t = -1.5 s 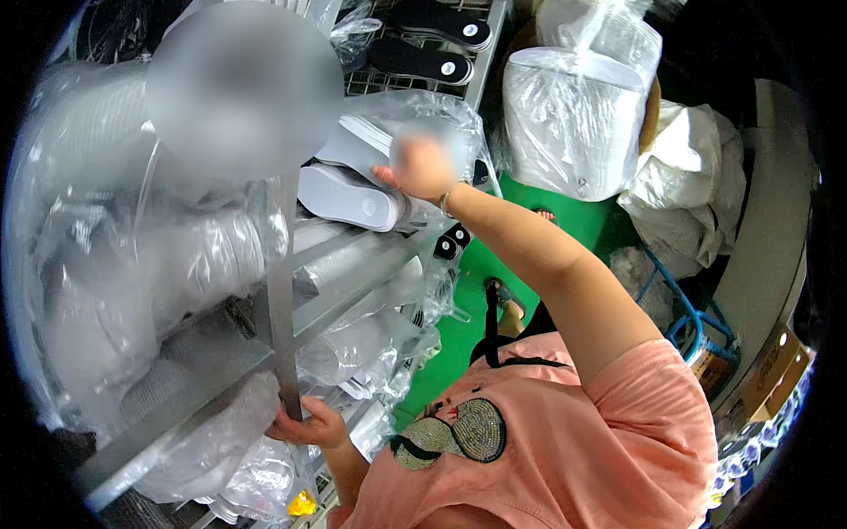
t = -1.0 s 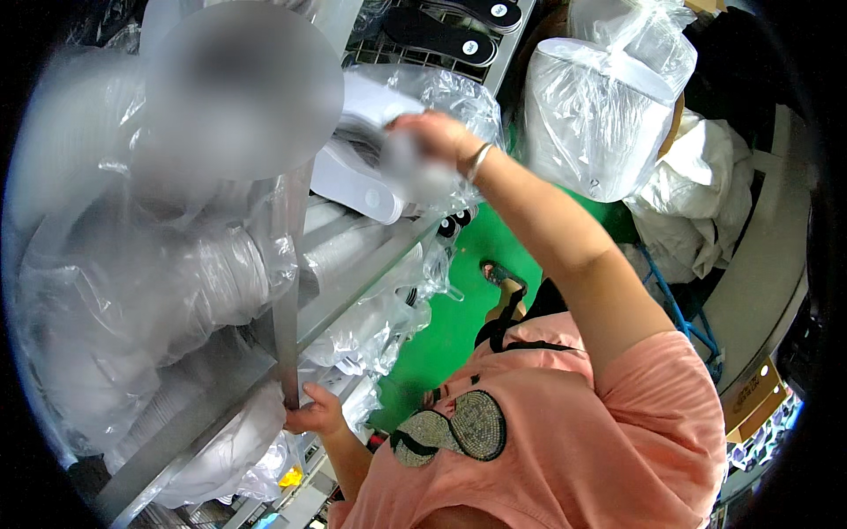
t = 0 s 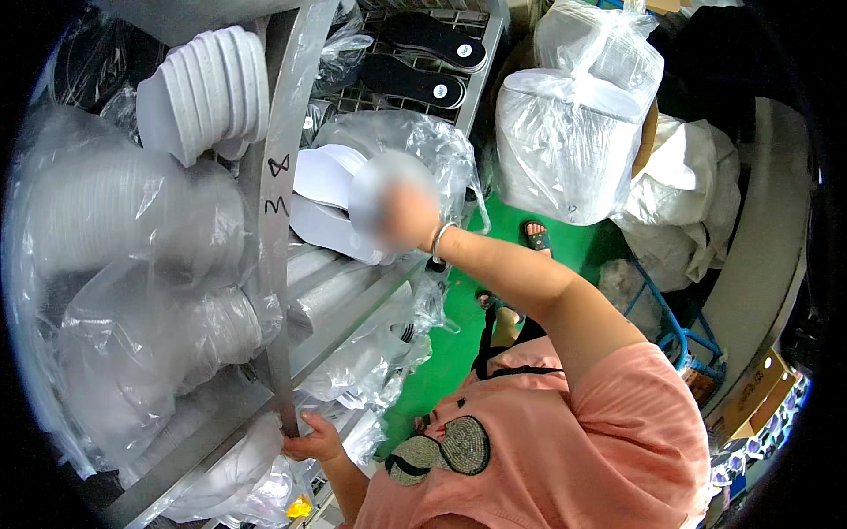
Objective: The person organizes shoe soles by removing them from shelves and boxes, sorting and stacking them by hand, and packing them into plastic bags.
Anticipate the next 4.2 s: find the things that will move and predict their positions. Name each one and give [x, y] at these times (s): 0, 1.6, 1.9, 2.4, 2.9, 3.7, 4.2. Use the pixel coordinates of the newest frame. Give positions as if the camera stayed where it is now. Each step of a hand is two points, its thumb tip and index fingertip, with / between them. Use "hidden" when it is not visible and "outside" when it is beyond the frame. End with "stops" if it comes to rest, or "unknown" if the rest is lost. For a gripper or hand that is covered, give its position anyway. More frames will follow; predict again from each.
knotted bag of black insoles: [337, 53] [337, 53] [337, 53] [321, 25] [327, 30] [333, 41] [329, 52]
left hand: [301, 412]/[273, 424] [411, 106]/[399, 114] [418, 100]/[414, 109] [363, 64]/[311, 82] [316, 73]/[310, 64] [329, 75]/[317, 37] [414, 101]/[378, 116]
right hand: [379, 233]/[381, 200] [561, 124]/[559, 109] [491, 63]/[493, 44] [458, 87]/[465, 63] [457, 86]/[465, 58] [459, 90]/[465, 59] [458, 74]/[456, 64]

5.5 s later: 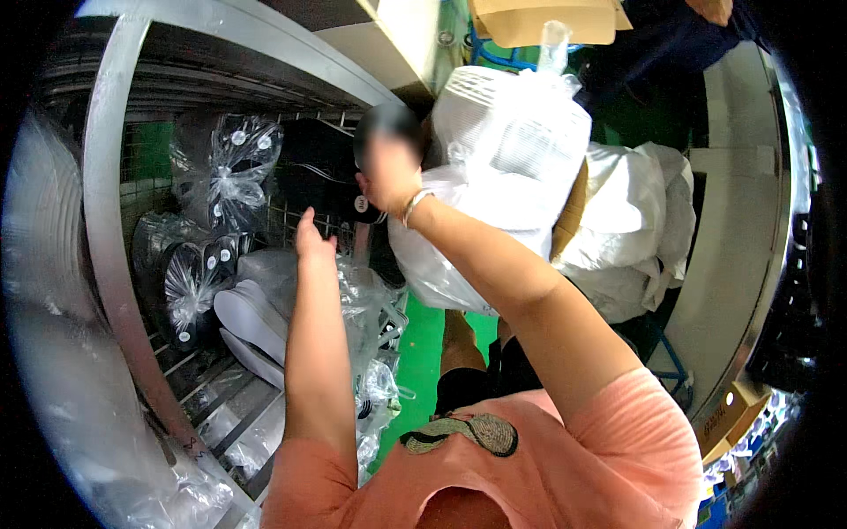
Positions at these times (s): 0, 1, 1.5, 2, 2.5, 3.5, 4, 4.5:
clear bag of white insoles: [466, 238] [466, 238] [474, 251] [494, 342] [487, 401] [469, 372] [464, 334] [438, 344]
clear bag of white insoles marked 35: [513, 126] [513, 126] [513, 126] [513, 126] [513, 126] [513, 126] [513, 126] [507, 165]
left hand: [312, 207]/[310, 214] [415, 435]/[418, 432] [443, 419]/[443, 410] [439, 416]/[442, 407] [420, 420]/[431, 410] [417, 374]/[414, 368] [427, 347]/[410, 343] [480, 371]/[472, 367]
right hand: [368, 180]/[377, 145] [497, 300]/[501, 279] [455, 215]/[488, 190] [508, 391]/[520, 384] [541, 425]/[536, 427] [514, 379]/[512, 378] [507, 370]/[507, 365] [535, 151]/[554, 121]

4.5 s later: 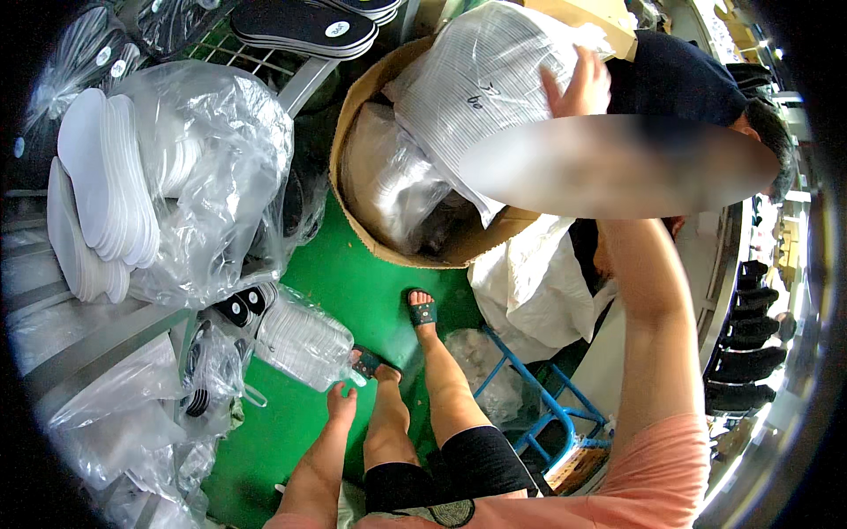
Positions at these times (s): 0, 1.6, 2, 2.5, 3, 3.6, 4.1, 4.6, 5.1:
clear bag of white insoles: [304, 341] [314, 348] [317, 349] [316, 357] [318, 351] [340, 327] stops
clear bag of white insoles marked 35: [490, 99] [501, 163] [501, 163] [501, 163] [501, 163] [501, 163] [463, 129] [457, 173] [462, 245]
left hand: [354, 388]/[342, 381] [274, 389]/[279, 389] [280, 401]/[290, 403] [286, 382]/[300, 371] [279, 394]/[290, 382] [303, 390]/[299, 392] [344, 383]/[338, 383] [355, 325]/[361, 320] [362, 276]/[387, 268]
right hand: [542, 78]/[575, 55] [363, 389]/[365, 393] [378, 313]/[381, 307] [334, 319]/[339, 324] [336, 342]/[342, 333] [413, 300]/[408, 285] [481, 141]/[489, 153] [507, 266]/[511, 279] [530, 353]/[539, 346]

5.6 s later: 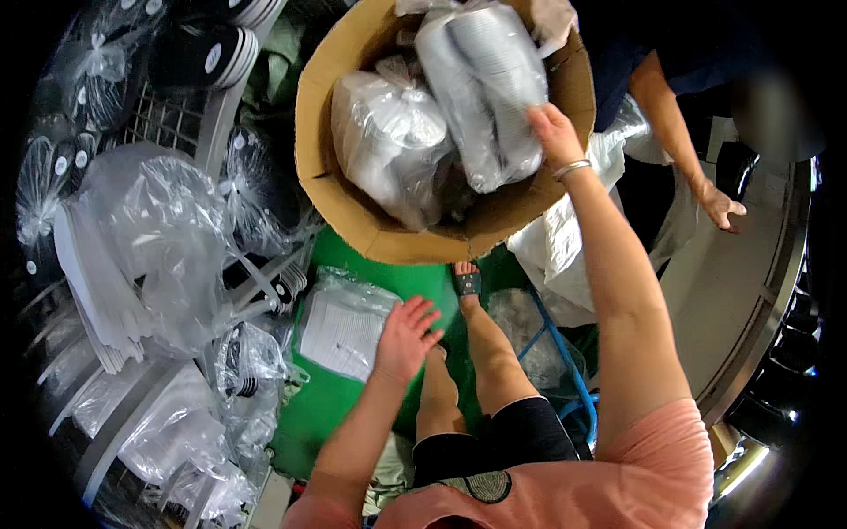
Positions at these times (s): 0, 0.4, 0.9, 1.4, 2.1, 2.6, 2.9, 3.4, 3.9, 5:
clear bag of white insoles marked 35: [483, 93] [460, 109] [457, 118] [548, 173] [532, 127] [495, 133] stops
knotted bag of white insoles marked 34: [390, 143] [390, 143] [390, 143] [390, 143] [390, 143] [376, 157] [371, 150] [437, 156] [433, 142] [385, 157]
left hand: [394, 300]/[422, 294] [412, 175]/[390, 136] [350, 167]/[346, 140] [420, 189]/[436, 191] [433, 177]/[439, 178] [365, 153]/[342, 124] [358, 176]/[339, 142] [580, 252]/[581, 239] [568, 207]/[563, 203] [426, 355]/[411, 329]
right hand: [526, 109]/[526, 121] [455, 78]/[461, 34] [439, 97]/[440, 83] [659, 232]/[656, 182] [632, 125]/[624, 101] [533, 147]/[531, 111] [468, 210]/[459, 187] [504, 194]/[476, 187] [515, 181]/[480, 175] [473, 217]/[456, 216]

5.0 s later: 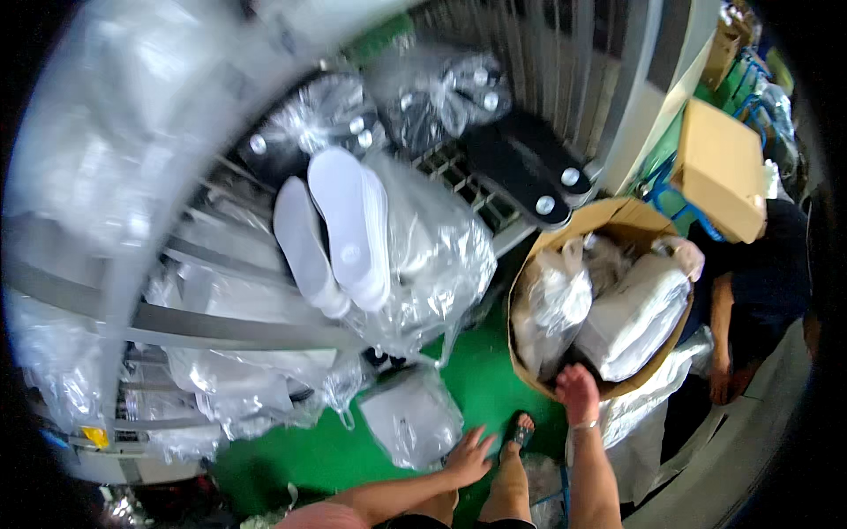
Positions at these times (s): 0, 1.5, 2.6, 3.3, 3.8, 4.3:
loose plastic bag of white insoles: hidden [115, 39] [92, 50] hidden hidden hidden
left hand: [489, 459]/[493, 435] [198, 453]/[180, 424] unknown
right hand: [587, 376]/[576, 372] [583, 223]/[576, 136] [282, 29]/[344, 15] [287, 30]/outside unknown

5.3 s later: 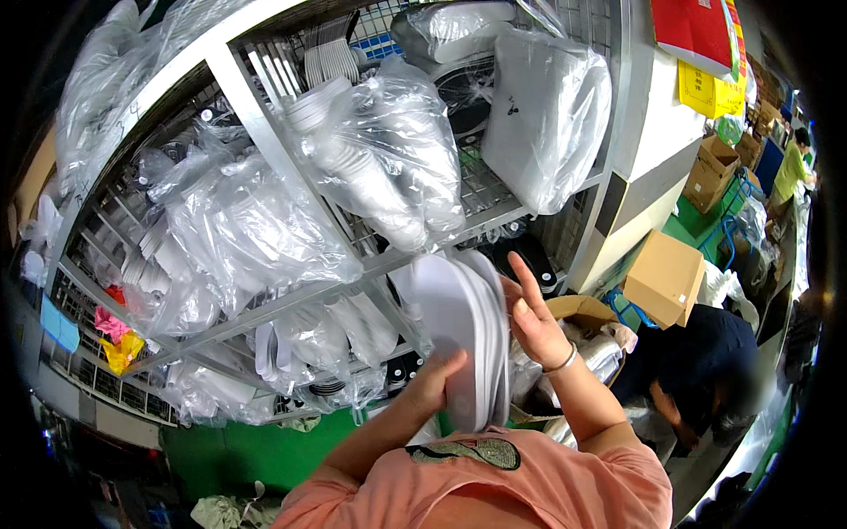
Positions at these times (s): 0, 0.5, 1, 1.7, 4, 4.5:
clear bag of white insoles marked 35: [596, 357] [596, 357] [596, 357] [596, 357] [596, 357] [610, 289]
thick stack of white insoles: [463, 337] [507, 206] [372, 62] [381, 85] hidden hidden
loose plastic bag of white insoles: [381, 152] [381, 152] [393, 165] [390, 172] hidden hidden
left hand: [456, 349]/[479, 335] [473, 247]/[442, 194] [327, 119]/[329, 93] [374, 122]/[362, 63] [316, 218]/[317, 190] unknown
right hand: [521, 305]/[510, 263] [532, 257]/[527, 223] [373, 48]/[369, 58] [389, 59]/[390, 76] [572, 407]/[572, 412] [604, 354]/[624, 350]

